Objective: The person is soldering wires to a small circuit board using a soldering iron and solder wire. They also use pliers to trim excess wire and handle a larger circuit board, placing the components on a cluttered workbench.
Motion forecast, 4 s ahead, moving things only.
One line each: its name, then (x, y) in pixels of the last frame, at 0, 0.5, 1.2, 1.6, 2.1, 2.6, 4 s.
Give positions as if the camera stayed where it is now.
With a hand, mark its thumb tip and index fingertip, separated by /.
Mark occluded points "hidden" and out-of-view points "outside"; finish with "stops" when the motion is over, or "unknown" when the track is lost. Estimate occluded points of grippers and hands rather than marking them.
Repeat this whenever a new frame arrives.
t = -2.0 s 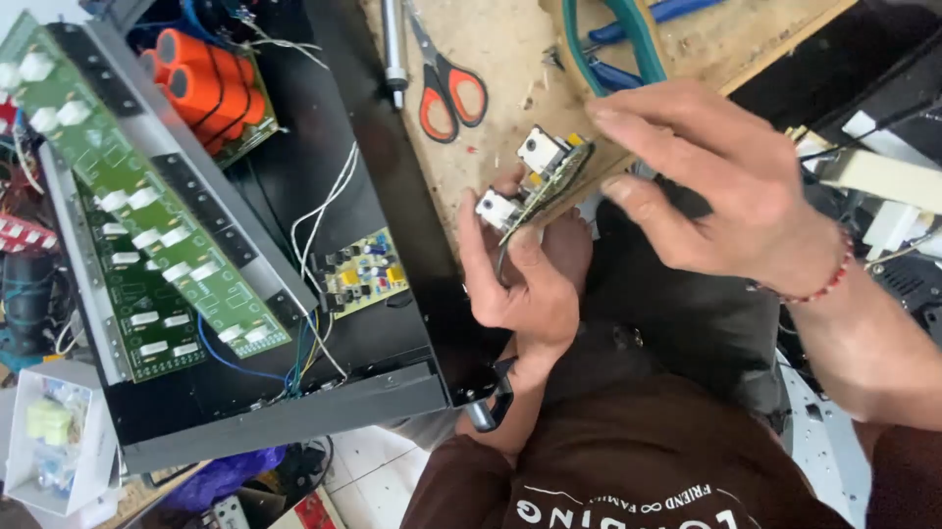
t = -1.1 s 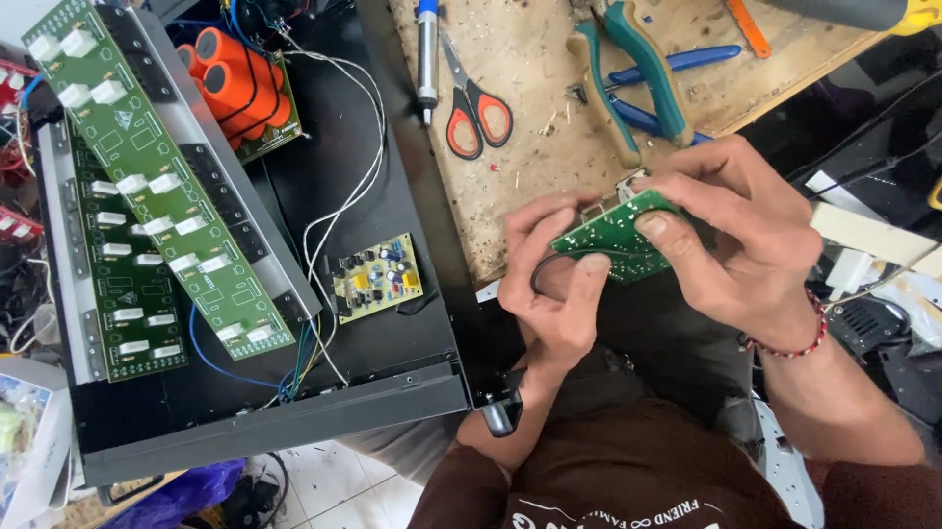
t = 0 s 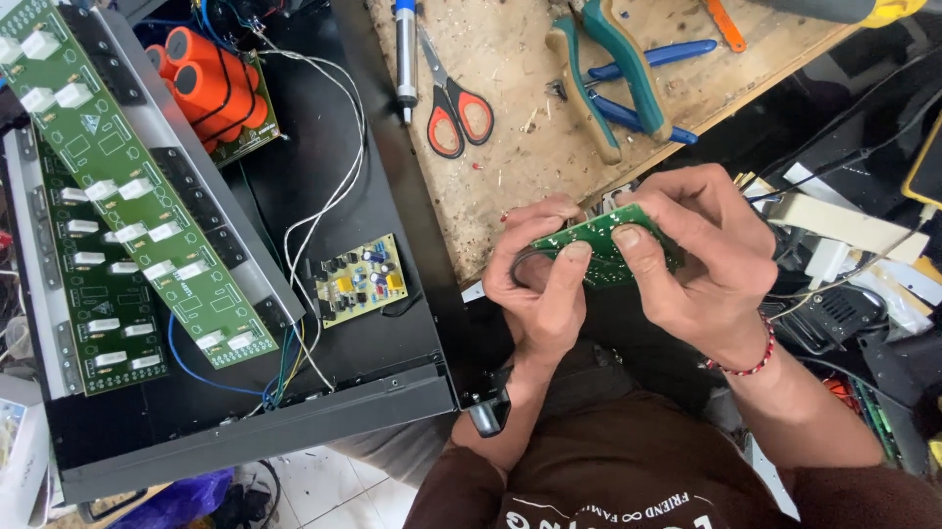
small green circuit board with black wire: (606, 247) (614, 236) (595, 231) (589, 226) (531, 189) (509, 173) (464, 147)
left hand: (580, 245)/(558, 229) (610, 269)/(554, 200) (621, 287)/(614, 288) (625, 282)/(603, 295) (546, 224)/(552, 229) (523, 228)/(466, 218) (557, 308)/(526, 266)
right hand: (622, 224)/(631, 193) (647, 217)/(647, 183) (647, 257)/(659, 221) (633, 264)/(644, 218) (582, 209)/(587, 175) (542, 168)/(533, 156) (506, 163)/(453, 161)

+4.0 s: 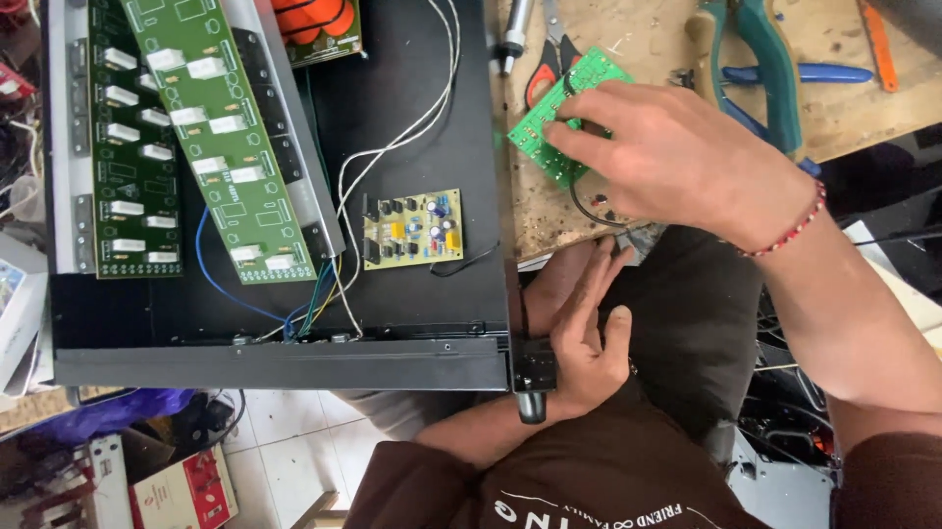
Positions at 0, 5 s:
left hand: (623, 309)/(604, 258) (54, 345)/(60, 324)

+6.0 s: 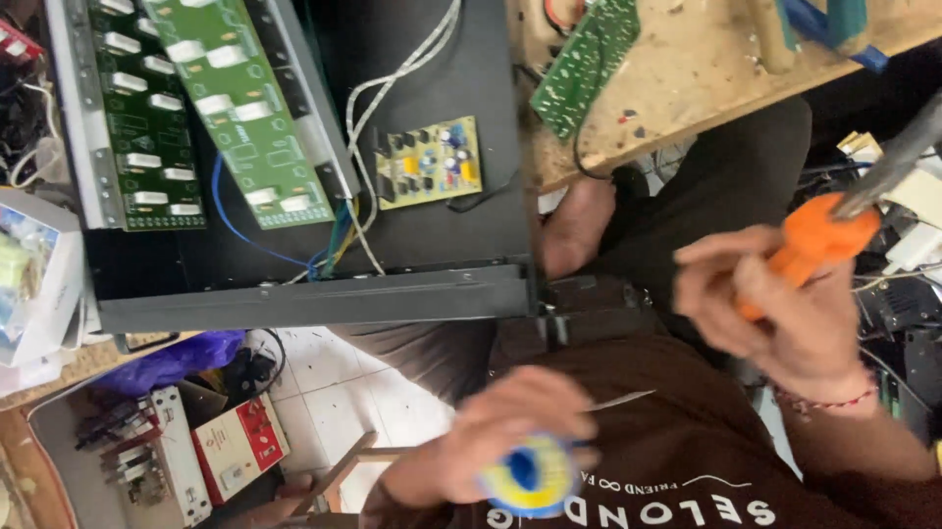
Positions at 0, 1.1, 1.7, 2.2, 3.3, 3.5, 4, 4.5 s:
blue spool of solder wire: (527, 473) (768, 252) (715, 207) (665, 216) (632, 207) (631, 208) (633, 207) (636, 202)
orange-handled soldering iron: (827, 231) (904, 105) (806, 33) (824, 113) (717, 129) (711, 130) (706, 128) (703, 130)
left hand: (573, 461)/(544, 427) (760, 237)/(773, 209) (710, 178)/(722, 167) (641, 196)/(641, 182) (591, 193)/(594, 181) (588, 195)/(587, 182) (591, 190)/(593, 178) (596, 184)/(601, 173)
right hand: (745, 266)/(684, 252) (781, 170)/(784, 184) (742, 92)/(799, 118) (832, 150)/(842, 91) (734, 142)/(746, 117) (729, 137)/(740, 116) (722, 137)/(735, 117) (718, 128)/(731, 117)

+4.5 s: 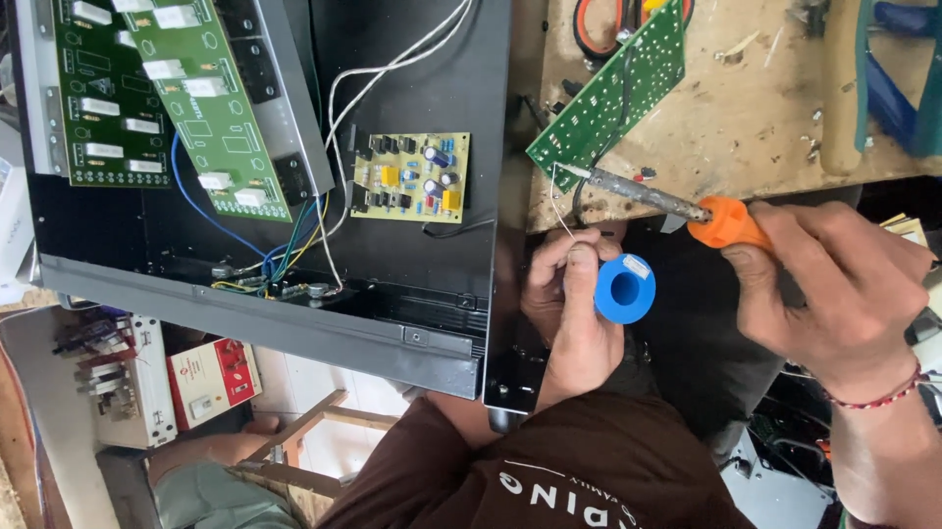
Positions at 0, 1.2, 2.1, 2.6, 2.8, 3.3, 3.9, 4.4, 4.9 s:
orange-handled soldering iron: (718, 222) (719, 227) (718, 224) (719, 222) (717, 224) (718, 224) (744, 218) (731, 220) (731, 216)
left hand: (581, 256)/(590, 244) (578, 256)/(584, 243) (576, 244)/(591, 233) (575, 236)/(598, 221) (577, 238)/(597, 223) (578, 233)/(593, 216) (576, 234)/(589, 210) stops
right hand: (735, 226)/(754, 215) (726, 242)/(758, 224) (729, 232)/(758, 220) (727, 233)/(758, 217) (726, 230)/(757, 219) (725, 237)/(758, 221) (753, 245)/(792, 217) (738, 244)/(780, 217) (736, 233)/(778, 212)

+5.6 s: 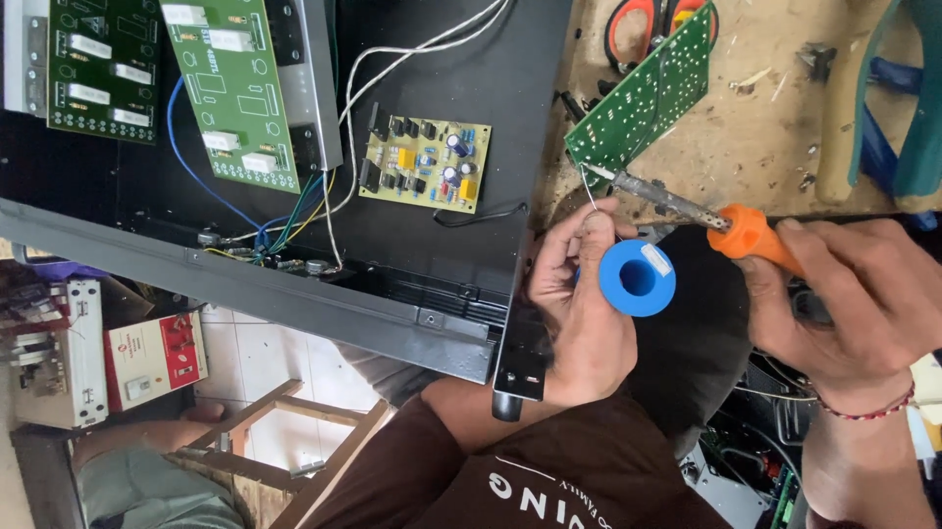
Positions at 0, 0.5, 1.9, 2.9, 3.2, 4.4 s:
blue spool of solder wire: (633, 278) (631, 287) (640, 341) (607, 305) (616, 305) (605, 301)
orange-handled soldering iron: (739, 232) (775, 235) (784, 256) (733, 264) (721, 258) (714, 258)
left hand: (596, 226)/(609, 208) (601, 242)/(616, 225) (656, 335)/(685, 338) (592, 287)/(595, 272) (597, 284)/(601, 271) (588, 277)/(592, 263)
right hand: (743, 253)/(786, 235) (778, 261)/(822, 244) (706, 283)/(717, 296) (743, 284)/(764, 250) (730, 275)/(750, 245) (723, 267)/(741, 247)

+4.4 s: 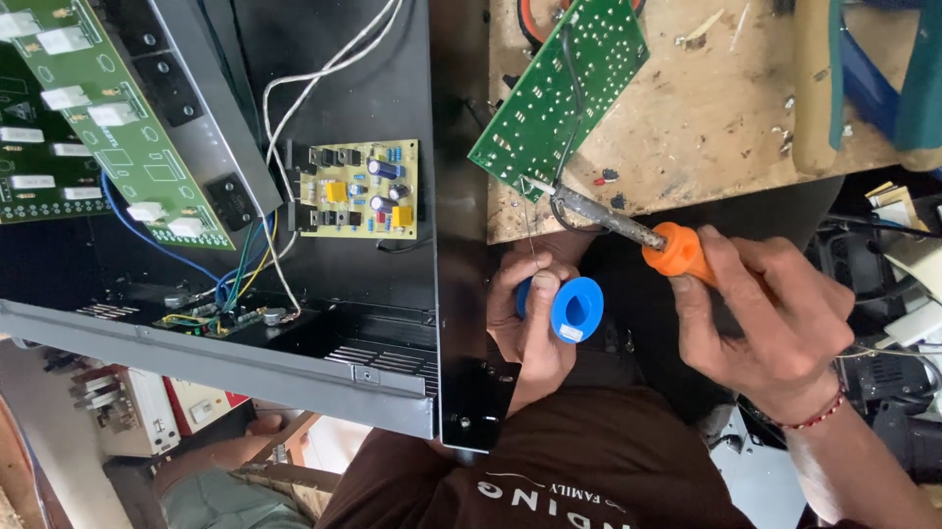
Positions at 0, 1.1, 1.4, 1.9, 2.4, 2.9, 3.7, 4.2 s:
blue spool of solder wire: (567, 307) (565, 297) (561, 301) (562, 297) (563, 295) (565, 290) stops
left hand: (543, 285)/(549, 266) (541, 272)/(544, 251) (538, 279)/(542, 260) (537, 275)/(540, 256) (536, 273)/(541, 253) (538, 264)/(539, 246) (533, 261)/(535, 244) (533, 253)/(535, 236)

